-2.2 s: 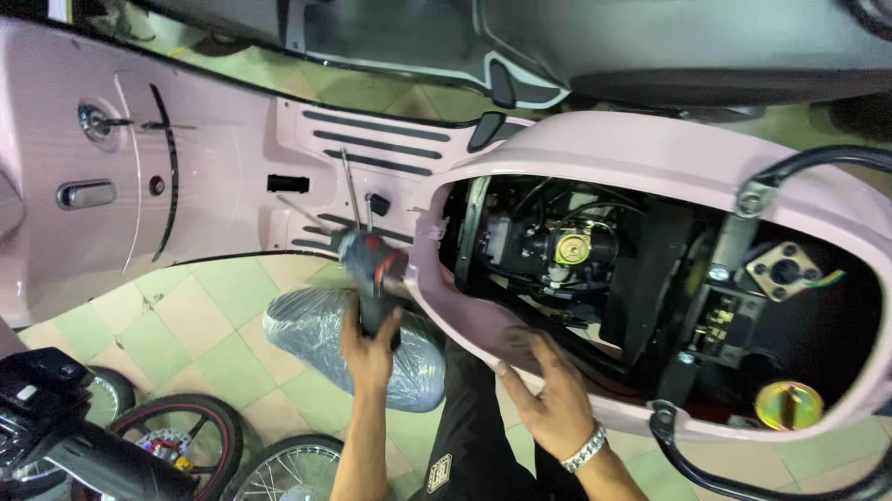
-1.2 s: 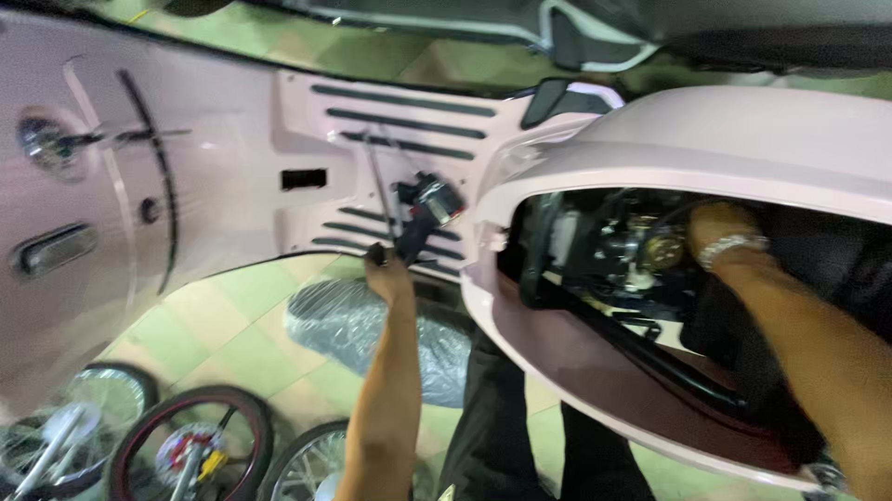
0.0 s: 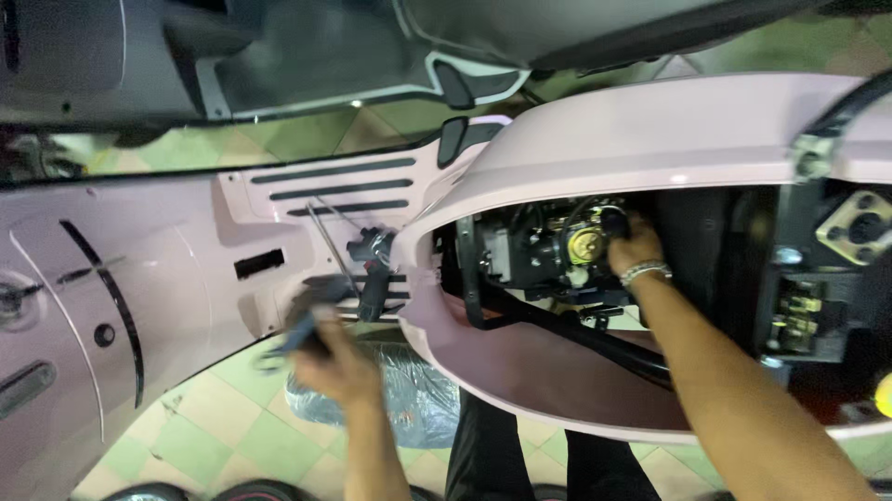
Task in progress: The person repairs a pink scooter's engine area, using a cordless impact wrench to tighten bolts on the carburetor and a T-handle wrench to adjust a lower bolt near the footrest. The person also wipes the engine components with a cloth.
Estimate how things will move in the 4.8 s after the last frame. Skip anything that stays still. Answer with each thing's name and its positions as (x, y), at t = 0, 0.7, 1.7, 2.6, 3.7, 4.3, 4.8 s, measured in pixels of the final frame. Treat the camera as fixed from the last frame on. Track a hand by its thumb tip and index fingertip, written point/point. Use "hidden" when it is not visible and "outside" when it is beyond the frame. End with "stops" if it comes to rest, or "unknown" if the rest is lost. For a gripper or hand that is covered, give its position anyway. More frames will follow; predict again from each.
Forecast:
small silver spanner: (295, 338) hidden hidden hidden hidden (310, 262) (401, 220)
left hand: (319, 299)/(316, 292) (616, 215)/(608, 184) (599, 207)/(593, 180) (624, 206)/(619, 190) (610, 261)/(622, 244) (320, 255)/(315, 248) (399, 245)/(384, 222)
right hand: (614, 232)/(622, 216) (597, 235)/(635, 207) (593, 234)/(634, 206) (591, 240)/(632, 208) (597, 237)/(634, 204) (605, 202)/(613, 200) (607, 211)/(622, 194)

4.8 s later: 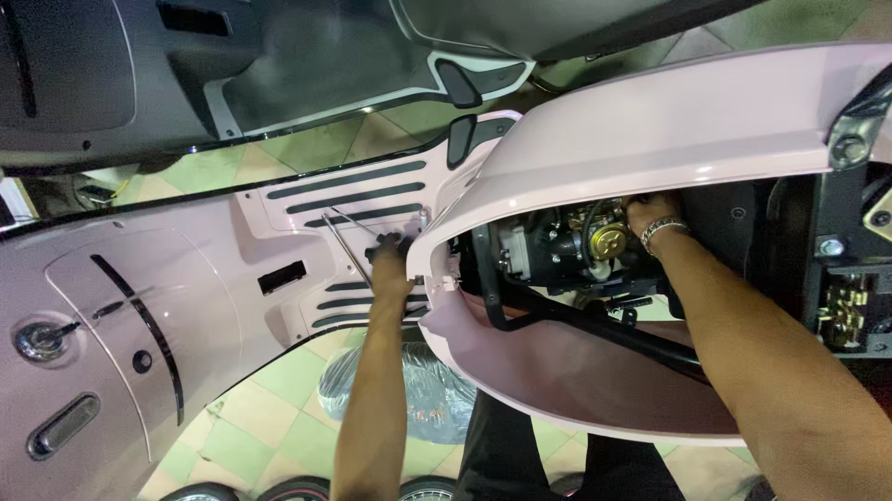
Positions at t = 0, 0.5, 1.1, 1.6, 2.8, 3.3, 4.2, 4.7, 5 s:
small silver spanner: (415, 225) (437, 203) stops
left hand: (415, 251)/(398, 229) (608, 226)/(589, 195) (604, 216)/(591, 191) (601, 216)/(594, 193) (602, 216)/(598, 197) (598, 219)/(593, 207) (598, 199)/(594, 182) (597, 208)/(582, 192) (613, 204)/(591, 188)
right hand: (628, 200)/(644, 181) (633, 204)/(636, 191) (632, 203)/(635, 202) (626, 202)/(634, 199) (629, 199)/(644, 189) (629, 198)/(640, 191) (627, 192)/(633, 195) (627, 200)/(634, 198) (627, 213)/(637, 209)

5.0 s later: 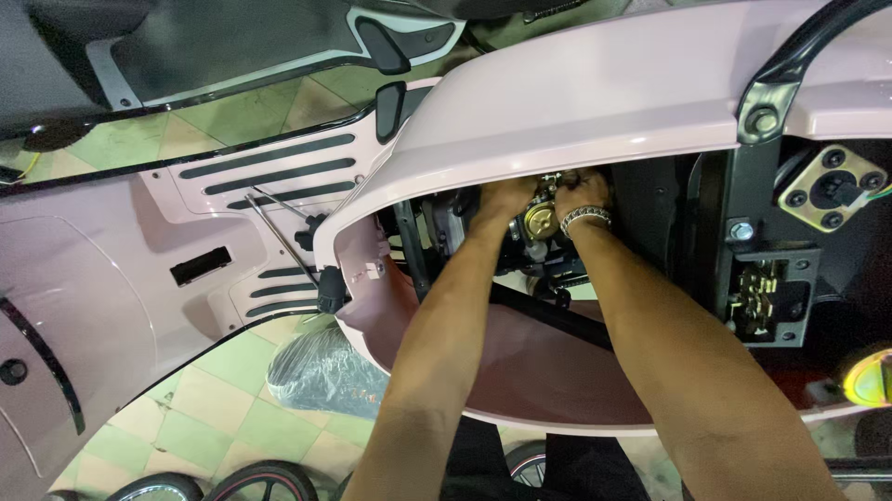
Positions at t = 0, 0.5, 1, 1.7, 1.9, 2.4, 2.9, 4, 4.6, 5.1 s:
left hand: (546, 178)/(526, 160) (541, 171)/(530, 153) (541, 171)/(529, 152) (543, 178)/(521, 154) (534, 180)/(518, 157) (532, 180)/(523, 157) (534, 180)/(528, 161) (539, 181)/(525, 151) (546, 172)/(529, 142) (544, 160)/(522, 131)
right hand: (566, 186)/(577, 182) (563, 180)/(571, 177) (565, 161)/(569, 165) (564, 181)/(565, 169) (560, 178)/(563, 168) (561, 163)/(563, 167) (565, 176)/(567, 175) (564, 175)/(574, 167) (569, 181)/(577, 171) (562, 195)/(573, 185)

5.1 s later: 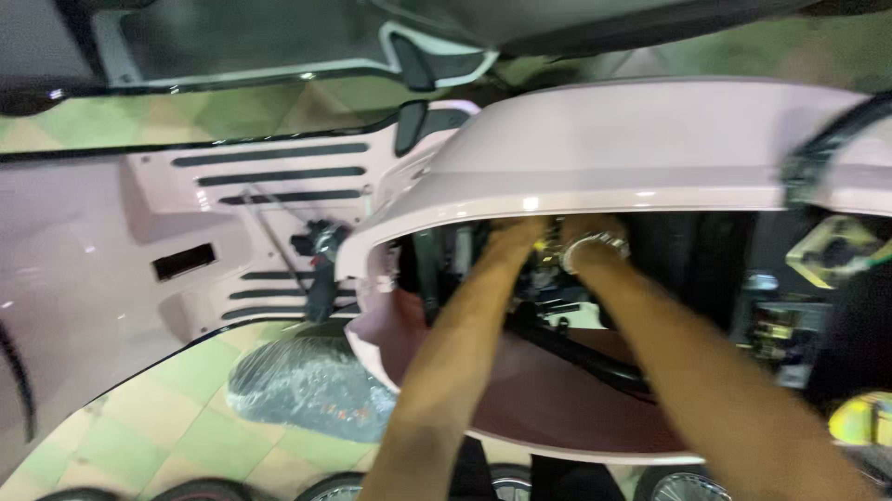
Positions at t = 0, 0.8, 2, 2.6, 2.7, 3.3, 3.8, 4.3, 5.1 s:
left hand: (561, 196)/(540, 166) (504, 227)/(495, 198) (517, 221)/(516, 192) (513, 248)/(506, 229) (513, 257)/(500, 239) (548, 243)/(549, 263) (543, 233)/(556, 260) (543, 241)/(558, 262) (537, 231)/(551, 257)
right hand: (573, 230)/(582, 222) (566, 238)/(578, 224) (584, 252)/(607, 240) (567, 376)/(591, 349) (570, 395)/(599, 345) (585, 255)/(588, 216) (576, 232)/(572, 221) (607, 267)/(594, 240) (592, 259)/(579, 243)

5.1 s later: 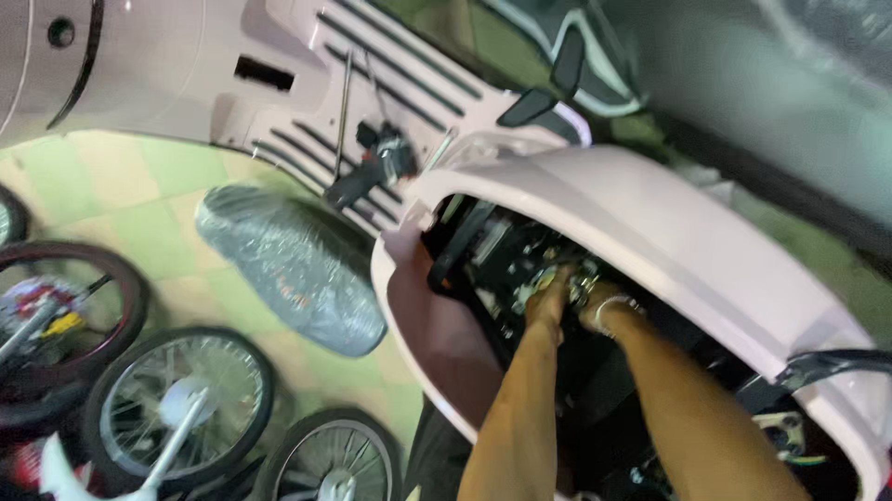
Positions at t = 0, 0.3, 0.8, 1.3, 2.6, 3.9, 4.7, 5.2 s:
left hand: (566, 265)/(555, 291) (571, 269)/(562, 288) (567, 272)/(554, 281) (569, 271)/(551, 305) (570, 303)/(562, 310) (576, 322)/(559, 339) (618, 384)/(579, 374) (587, 449)/(566, 404)
right hand: (583, 315)/(580, 296) (594, 322)/(592, 308) (593, 324)/(598, 304) (550, 257)/(569, 253) (553, 267)/(570, 266) (553, 301)/(572, 306) (552, 338)/(586, 304) (562, 293)/(570, 289)

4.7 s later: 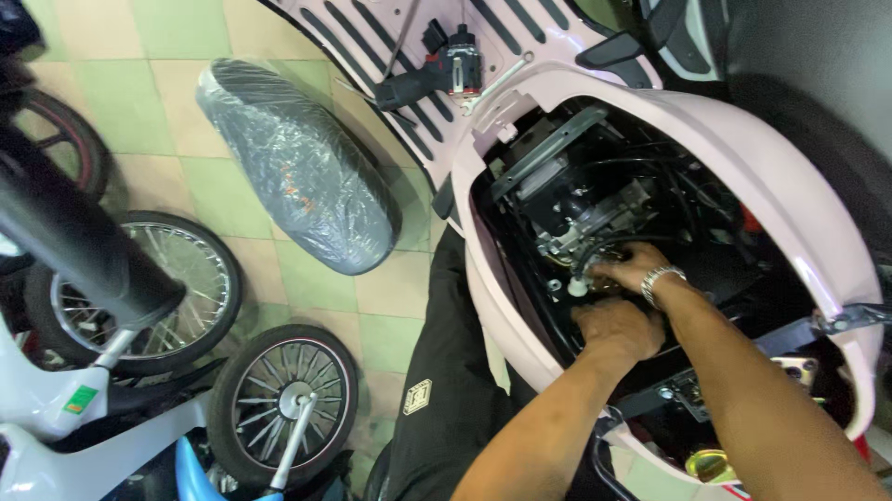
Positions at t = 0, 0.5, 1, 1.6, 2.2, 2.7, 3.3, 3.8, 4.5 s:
left hand: (660, 316)/(615, 306) (625, 365)/(607, 327) (603, 367)/(583, 340) (592, 368)/(584, 341) (586, 337)/(566, 309) (573, 253)/(564, 225) (654, 241)/(631, 190) (650, 242)/(630, 179) (429, 102)/(418, 69)
right hand: (591, 273)/(623, 252) (620, 230)/(621, 231) (580, 279)/(599, 279) (609, 271)/(601, 270) (592, 264)/(592, 262) (579, 279)/(594, 274) (610, 259)/(618, 257) (560, 263)/(551, 266) (521, 201)/(562, 194)

